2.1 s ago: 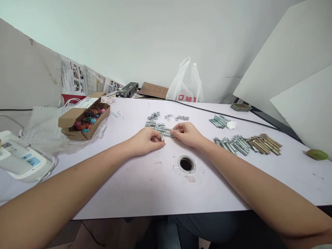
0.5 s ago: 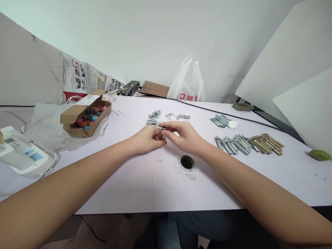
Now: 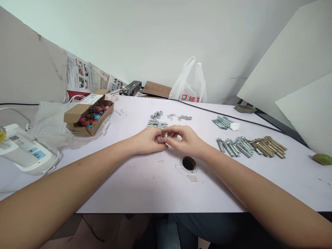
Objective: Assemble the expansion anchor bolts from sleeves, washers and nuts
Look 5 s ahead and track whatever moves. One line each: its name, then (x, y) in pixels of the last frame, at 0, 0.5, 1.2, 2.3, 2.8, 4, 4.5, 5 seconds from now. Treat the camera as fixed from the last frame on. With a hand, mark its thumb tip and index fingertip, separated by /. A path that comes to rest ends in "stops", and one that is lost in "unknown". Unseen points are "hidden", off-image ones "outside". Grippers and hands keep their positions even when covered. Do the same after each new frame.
right hand: (166, 139)/(159, 134) (184, 123)/(184, 122) (178, 120)/(181, 124) (162, 133)/(170, 138) (174, 118)/(176, 120) (167, 134)/(166, 137) (168, 135)/(167, 137) (168, 135)/(168, 135)

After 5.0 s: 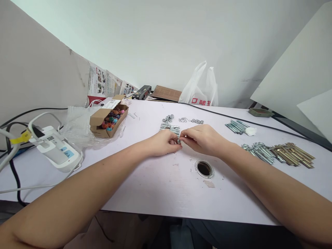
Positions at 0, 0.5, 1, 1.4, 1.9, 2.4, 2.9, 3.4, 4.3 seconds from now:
small split spring washer: (179, 138) (180, 137) (178, 135) (181, 133) (180, 135) (179, 137) (181, 133) (187, 129) hidden
right hand: (184, 138)/(183, 139) (183, 137)/(183, 139) (184, 136)/(181, 139) (183, 131)/(183, 134) (189, 132)/(194, 135) (179, 147)/(180, 143) (183, 135)/(183, 133) (186, 129)/(188, 130) (200, 118)/(202, 119)

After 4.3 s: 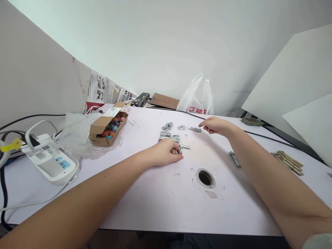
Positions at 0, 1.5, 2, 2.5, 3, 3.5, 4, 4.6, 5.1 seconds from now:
flat silver washer: hidden (182, 137) (174, 142) (177, 148) (179, 149) (178, 149) (182, 152) (177, 150) hidden
silver hex nut: hidden hidden hidden hidden hidden hidden (170, 128) (179, 146) (176, 147)
right hand: (199, 127)/(200, 127) (190, 144)/(186, 143) (183, 142)/(179, 142) (182, 149)/(175, 149) (197, 125)/(194, 124) (185, 133)/(186, 132) (170, 131)/(174, 132) (186, 149)/(186, 150) (184, 152)/(177, 148)

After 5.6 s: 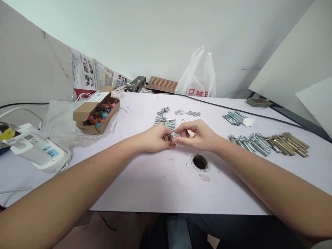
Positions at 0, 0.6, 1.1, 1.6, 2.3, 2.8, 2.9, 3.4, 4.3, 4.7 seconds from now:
silver threaded bolt: (173, 138) (172, 136) (171, 136) (172, 137) (228, 149) (233, 143) stops
silver expansion sleeve: hidden (172, 138) (171, 138) (172, 139) (228, 150) (233, 144) (233, 144) (233, 144) (233, 144) hidden
flat silver washer: hidden (171, 135) (171, 135) (171, 135) hidden hidden hidden (228, 137) stops
silver hex nut: (173, 135) (171, 133) (171, 134) (171, 134) hidden hidden hidden (227, 136) stops
silver threaded bolt: hidden hidden hidden hidden hidden hidden hidden hidden (220, 113) (223, 121)
left hand: (176, 145)/(171, 146) (176, 146)/(174, 145) (176, 145)/(173, 145) (176, 146)/(173, 146) (178, 145)/(176, 143) (177, 145)/(176, 145) (177, 145)/(176, 145) (176, 144)/(175, 146) (178, 141)/(176, 142) (181, 129)/(177, 136)
right hand: (175, 140)/(179, 139) (180, 125)/(176, 135) (184, 118)/(190, 141) (186, 116)/(191, 136) (222, 142)/(235, 143) (219, 131)/(222, 129) (210, 129)/(212, 129) (226, 119)/(229, 119) (222, 118)/(223, 119) (179, 134)/(178, 141)

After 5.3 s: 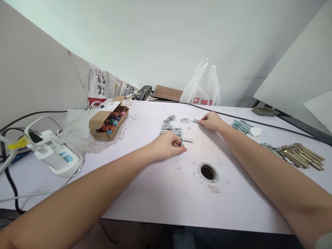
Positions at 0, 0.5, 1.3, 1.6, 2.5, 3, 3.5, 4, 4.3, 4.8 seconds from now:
silver threaded bolt: (182, 143) (180, 145) (177, 139) stops
silver expansion sleeve: (187, 140) (187, 140) (185, 136) (183, 128) (182, 128) (184, 135) (178, 136) (177, 140) stops
flat silver washer: (198, 121) (199, 123) hidden hidden hidden hidden hidden hidden hidden (177, 134)
right hand: (197, 124)/(201, 125) (200, 121)/(201, 121) (188, 136)/(191, 143) (183, 132)/(185, 137) (182, 132)/(185, 136) (190, 136)/(188, 138) (180, 135)/(178, 137) (185, 131)/(182, 133) (196, 141)/(189, 137) (180, 136)/(178, 133)

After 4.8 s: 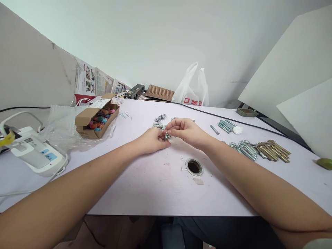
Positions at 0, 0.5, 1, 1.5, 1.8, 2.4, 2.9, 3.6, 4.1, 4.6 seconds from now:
small split spring washer: hidden (179, 126) (177, 127) (180, 127) (175, 129) (169, 134) (168, 133) (164, 133) (167, 138) (167, 137)
flat silver washer: (165, 131) (167, 135) (166, 134) (167, 135) (168, 136) stops
right hand: (168, 133)/(166, 130) (184, 117)/(182, 118) (177, 127)/(178, 127) (179, 128)/(183, 131) (174, 131)/(175, 133) (169, 136)/(174, 143) (168, 134)/(174, 140) (162, 135)/(163, 138) (177, 122)/(181, 130) (167, 120)/(172, 123)

